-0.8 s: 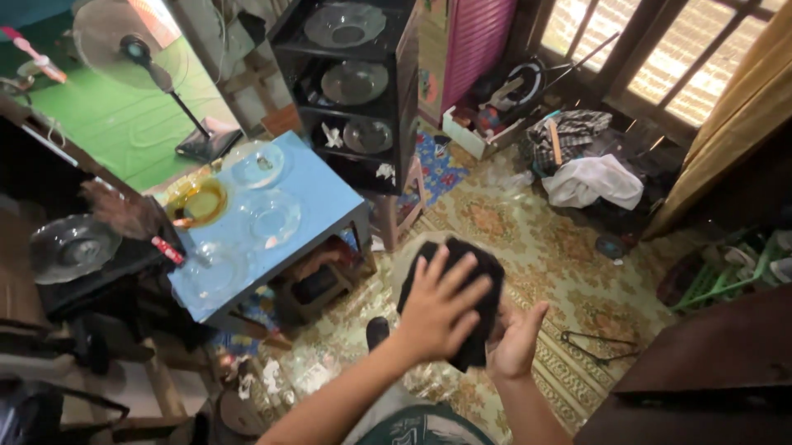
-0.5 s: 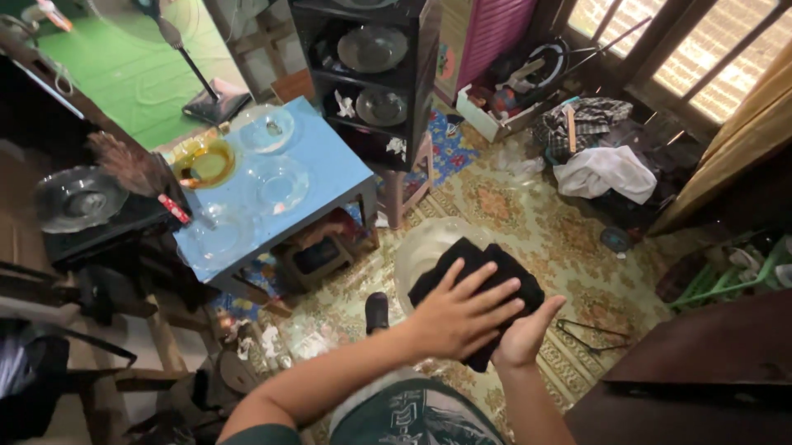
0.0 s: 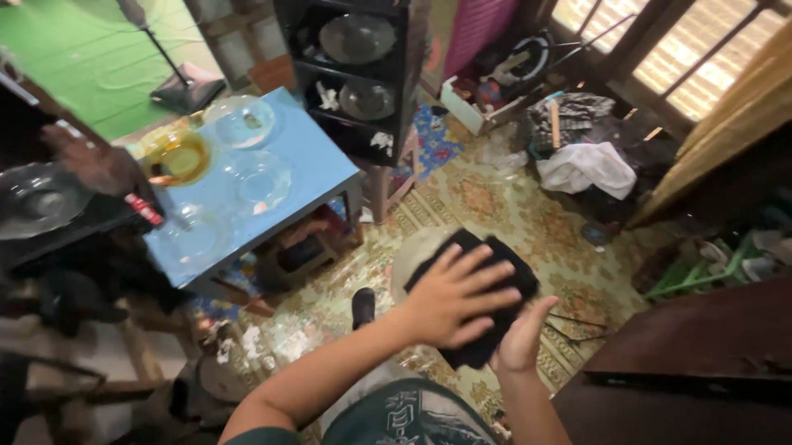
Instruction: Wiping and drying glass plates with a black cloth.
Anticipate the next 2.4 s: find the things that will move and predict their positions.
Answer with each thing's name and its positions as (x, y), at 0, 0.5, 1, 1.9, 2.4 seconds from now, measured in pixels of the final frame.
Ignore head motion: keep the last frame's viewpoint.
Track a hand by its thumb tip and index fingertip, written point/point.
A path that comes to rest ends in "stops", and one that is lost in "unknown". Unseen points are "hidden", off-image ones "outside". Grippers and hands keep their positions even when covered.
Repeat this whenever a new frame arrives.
black cloth: (475, 297) (418, 250) (448, 221) (418, 285) (389, 230)
large clear glass plate: (450, 284) (435, 235) (444, 224) (472, 276) (507, 262)
left hand: (488, 324)/(518, 298) (432, 259)/(440, 223) (462, 245)/(481, 210) (399, 271)/(397, 244) (409, 273)/(408, 237)
right hand: (557, 301)/(511, 269) (497, 248)/(461, 244) (503, 231)/(480, 222) (546, 280)/(552, 248) (570, 283)/(548, 258)

